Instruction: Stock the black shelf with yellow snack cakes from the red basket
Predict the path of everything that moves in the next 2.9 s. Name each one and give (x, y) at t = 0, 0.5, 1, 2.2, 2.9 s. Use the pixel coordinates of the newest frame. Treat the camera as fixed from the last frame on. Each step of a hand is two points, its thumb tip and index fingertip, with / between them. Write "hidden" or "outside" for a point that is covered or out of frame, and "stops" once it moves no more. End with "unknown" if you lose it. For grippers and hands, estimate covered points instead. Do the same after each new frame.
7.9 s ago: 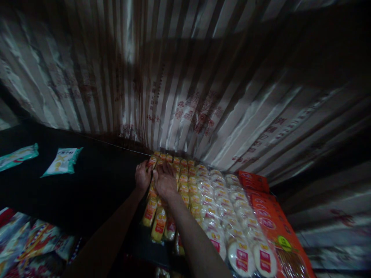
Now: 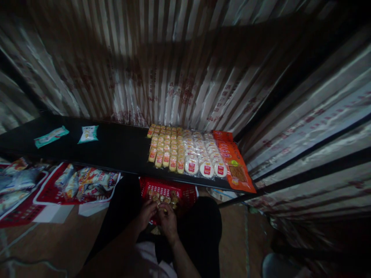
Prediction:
yellow wrapped snack cake: (158, 204) (156, 201) (156, 201) (153, 188) (140, 166)
left hand: (159, 202)/(157, 201) (157, 203)/(157, 197) (156, 204)/(156, 201) (150, 188)/(152, 186) (137, 167)/(138, 164)
right hand: (161, 208)/(158, 208) (160, 208)/(160, 204) (161, 207)/(161, 206) (160, 193)/(157, 190) (145, 175)/(143, 168)

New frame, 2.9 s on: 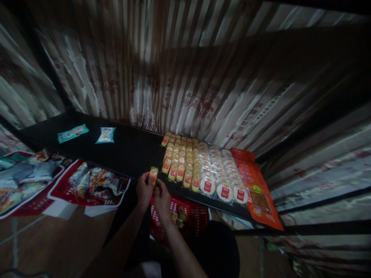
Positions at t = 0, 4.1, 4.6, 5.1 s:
yellow wrapped snack cake: (153, 176) hidden (165, 142) (166, 142)

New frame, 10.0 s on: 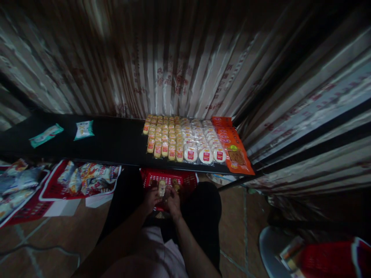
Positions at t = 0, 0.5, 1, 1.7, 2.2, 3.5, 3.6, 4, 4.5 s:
yellow wrapped snack cake: (162, 188) (161, 189) (166, 188) (165, 183) (159, 179) (141, 159) (140, 156) (139, 146) (140, 137)
left hand: (159, 191)/(161, 188) (162, 191)/(162, 189) (165, 193)/(166, 191) (163, 188)/(161, 187) (157, 183)/(156, 179) (144, 164)/(139, 160) (143, 162)/(138, 158) (140, 151)/(137, 148) (142, 143)/(139, 139)
right hand: (166, 189)/(164, 188) (166, 189)/(164, 188) (171, 191)/(169, 189) (167, 190)/(167, 186) (161, 185)/(160, 183) (146, 160)/(144, 159) (145, 158)/(143, 157) (142, 150)/(141, 148) (145, 145)/(141, 141)

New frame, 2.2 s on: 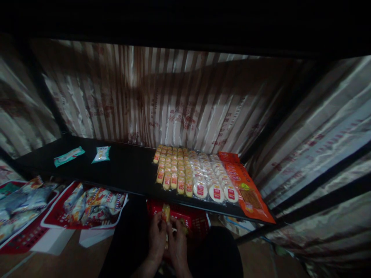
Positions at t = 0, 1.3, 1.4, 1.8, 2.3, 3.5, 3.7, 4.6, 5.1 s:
yellow wrapped snack cake: (166, 215) (150, 189) (149, 185) (148, 174) (150, 166) (157, 161) stops
left hand: (164, 220)/(163, 215) (152, 194)/(147, 189) (151, 192)/(146, 187) (149, 180)/(146, 177) (151, 172)/(148, 167) (155, 165)/(155, 161) (155, 165)/(155, 161) (154, 165)/(154, 164) (152, 183)/(155, 181)
right hand: (169, 222)/(167, 220) (156, 191)/(153, 189) (154, 189)/(152, 186) (152, 179)/(150, 177) (155, 174)/(152, 170) (160, 170)/(159, 164) (160, 170)/(159, 164) (160, 173)/(159, 165) (159, 191)/(156, 184)

